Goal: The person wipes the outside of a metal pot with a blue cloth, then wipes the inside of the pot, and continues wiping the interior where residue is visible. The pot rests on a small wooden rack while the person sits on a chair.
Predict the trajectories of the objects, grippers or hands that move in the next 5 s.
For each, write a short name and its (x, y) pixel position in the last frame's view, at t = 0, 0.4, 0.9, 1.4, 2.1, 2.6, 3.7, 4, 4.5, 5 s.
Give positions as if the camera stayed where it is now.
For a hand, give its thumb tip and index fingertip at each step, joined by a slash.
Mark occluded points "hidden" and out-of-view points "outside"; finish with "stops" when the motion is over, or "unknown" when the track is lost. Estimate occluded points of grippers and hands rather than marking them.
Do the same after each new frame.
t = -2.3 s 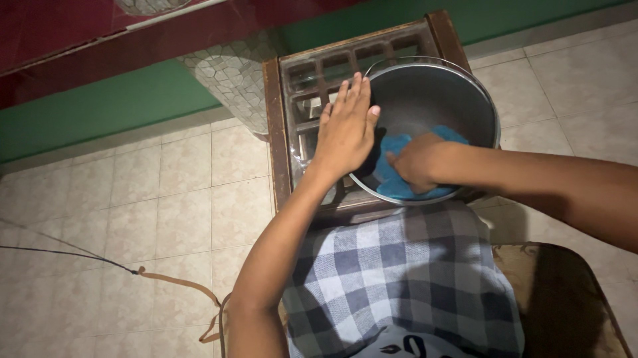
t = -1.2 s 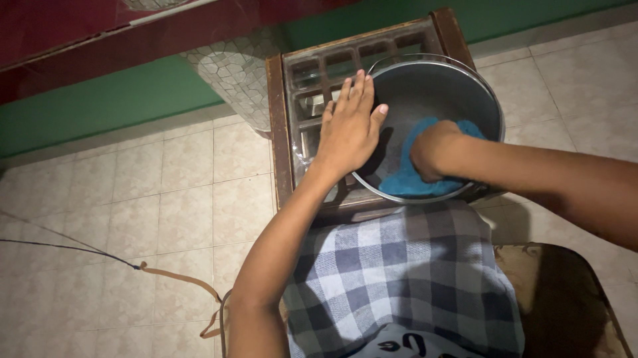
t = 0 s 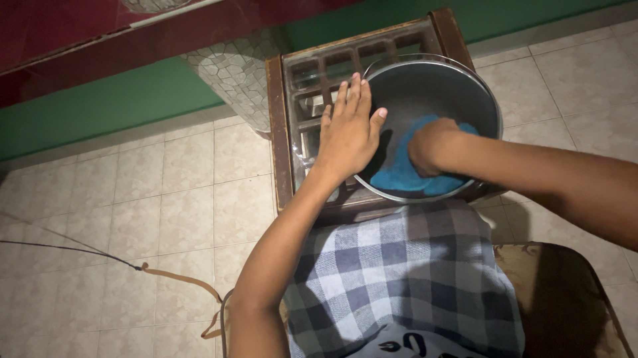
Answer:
blue cloth: (413, 161) (405, 169) (407, 145) (409, 145) (393, 170) (388, 112) (377, 130) (395, 116) (383, 119) (386, 118)
left hand: (383, 112)/(362, 81) (382, 110)/(364, 82) (373, 103)/(360, 78) (374, 135)/(362, 93) (393, 199)/(351, 113) (395, 197)/(350, 115) (394, 198)/(350, 121) (395, 198)/(349, 118) (398, 198)/(357, 122) (397, 198)/(360, 124)
right hand: (427, 169)/(429, 160) (415, 180)/(418, 173) (406, 156)/(398, 131) (430, 172)/(400, 128) (386, 178)/(377, 163) (393, 89)/(391, 96) (368, 127)/(379, 105) (403, 88)/(421, 82) (386, 106)/(385, 79) (394, 111)/(388, 72)

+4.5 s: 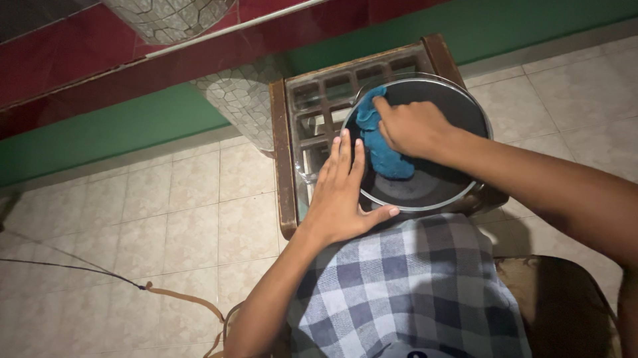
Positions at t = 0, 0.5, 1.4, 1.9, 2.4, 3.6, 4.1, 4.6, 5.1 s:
blue cloth: (381, 137) (383, 136) (383, 138) (384, 138) (388, 130) (409, 130) stops
left hand: (397, 213)/(355, 140) (397, 213)/(359, 143) (395, 213)/(361, 140) (397, 213)/(360, 141) (397, 213)/(361, 140) (397, 210)/(368, 148) (401, 206)/(362, 142) (396, 206)/(372, 151) (401, 204)/(373, 151)
right hand: (383, 125)/(382, 99) (391, 129)/(384, 93) (392, 141)/(379, 100) (393, 136)/(380, 102) (399, 126)/(393, 86) (423, 116)/(423, 74) (426, 117)/(431, 75) (426, 120)/(431, 72) (425, 117)/(426, 73)

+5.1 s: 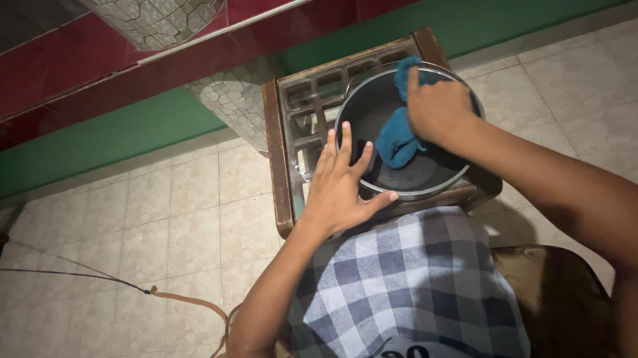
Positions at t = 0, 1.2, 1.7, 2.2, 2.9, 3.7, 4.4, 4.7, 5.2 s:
blue cloth: (402, 123) (398, 165) (381, 165) (439, 142) (396, 174) (402, 129) (398, 171) (387, 173) (368, 126)
left hand: (396, 196)/(368, 145) (396, 200)/(362, 140) (399, 202)/(363, 137) (401, 199)/(361, 139) (401, 201)/(360, 132) (405, 199)/(365, 136) (404, 199)/(364, 138) (405, 198)/(365, 137) (407, 197)/(369, 138)
right hand: (419, 110)/(419, 66) (408, 180)/(382, 145) (371, 143)/(364, 126) (424, 134)/(422, 126) (396, 185)/(380, 150) (409, 127)/(396, 108) (413, 184)/(390, 163) (382, 172)/(366, 154) (373, 132)/(366, 110)

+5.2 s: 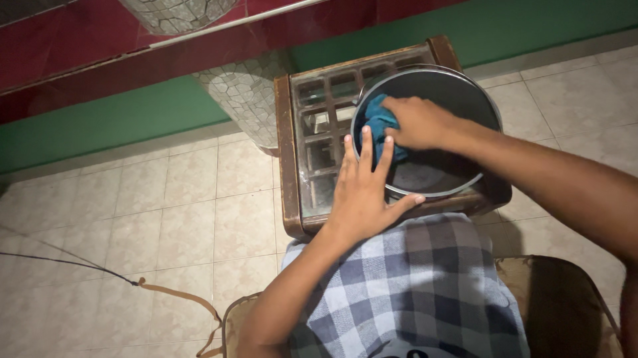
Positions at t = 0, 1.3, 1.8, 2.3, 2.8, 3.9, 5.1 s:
dark metal pot with wire handle: (426, 132) (462, 121) (477, 110) (469, 57) (447, 27) outside outside
blue cloth: (382, 126) (461, 151) (453, 156) (439, 106) (434, 77) (463, 80) (445, 50)
left hand: (421, 199)/(387, 137) (408, 206)/(361, 118) (414, 204)/(374, 115) (403, 153)/(364, 67) (398, 123)/(359, 39) (402, 86)/(370, 23) outside
right hand: (386, 132)/(381, 110) (485, 151)/(483, 131) (473, 161)/(469, 141) (460, 107)/(457, 87) (451, 76)/(449, 60) (475, 84)/(483, 67) (463, 50)/(468, 29)

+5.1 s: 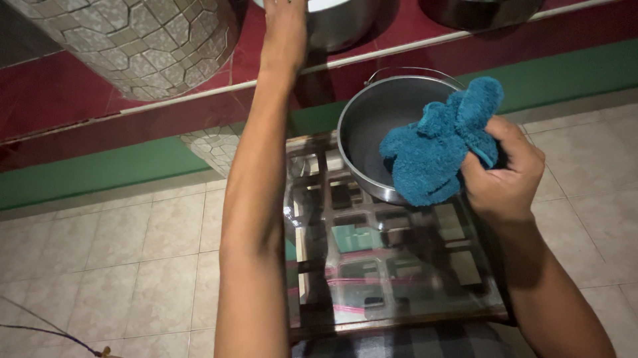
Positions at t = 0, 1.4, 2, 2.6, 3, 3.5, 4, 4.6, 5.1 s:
blue cloth: (441, 142) (479, 206) (494, 217) (406, 296) (323, 353) (335, 322) (339, 331) (341, 328) (339, 350)
silver pot with burnt residue: (327, 20) (291, 190) (318, 273) (329, 310) (342, 313) (354, 302) (342, 317) (344, 324) (344, 324)
left hand: (296, 19)/outside (249, 275)/(266, 256) (261, 355)/(279, 345) outside outside outside outside/(293, 335) (310, 354)/(300, 340) (333, 356)/(322, 321)
right hand: (461, 144)/(468, 124) (519, 210)/(532, 200) (503, 219)/(524, 192) (428, 299)/(429, 263) (352, 335)/(348, 320) (341, 323)/(324, 285) (354, 321)/(345, 291) (359, 302)/(347, 255) (348, 357)/(336, 317)

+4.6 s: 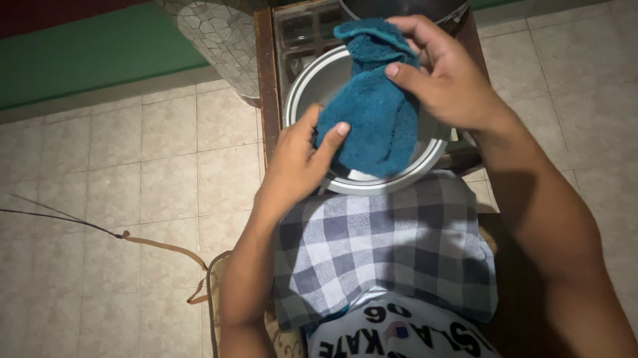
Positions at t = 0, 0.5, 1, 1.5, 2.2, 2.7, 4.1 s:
blue cloth: (371, 104) (369, 126) (367, 126) (371, 120) (355, 126) (389, 90) (369, 92)
left hand: (345, 127)/(333, 130) (366, 119)/(354, 101) (348, 114)/(344, 81) (344, 139)/(350, 126) (326, 92)/(334, 80) (337, 112)/(333, 95) (298, 107)/(292, 73)
right hand: (389, 72)/(379, 32) (376, 129)/(364, 110) (376, 118)/(370, 70) (376, 154)/(387, 116) (383, 117)/(378, 92) (427, 28)/(416, 8) (425, 61)/(434, 25)

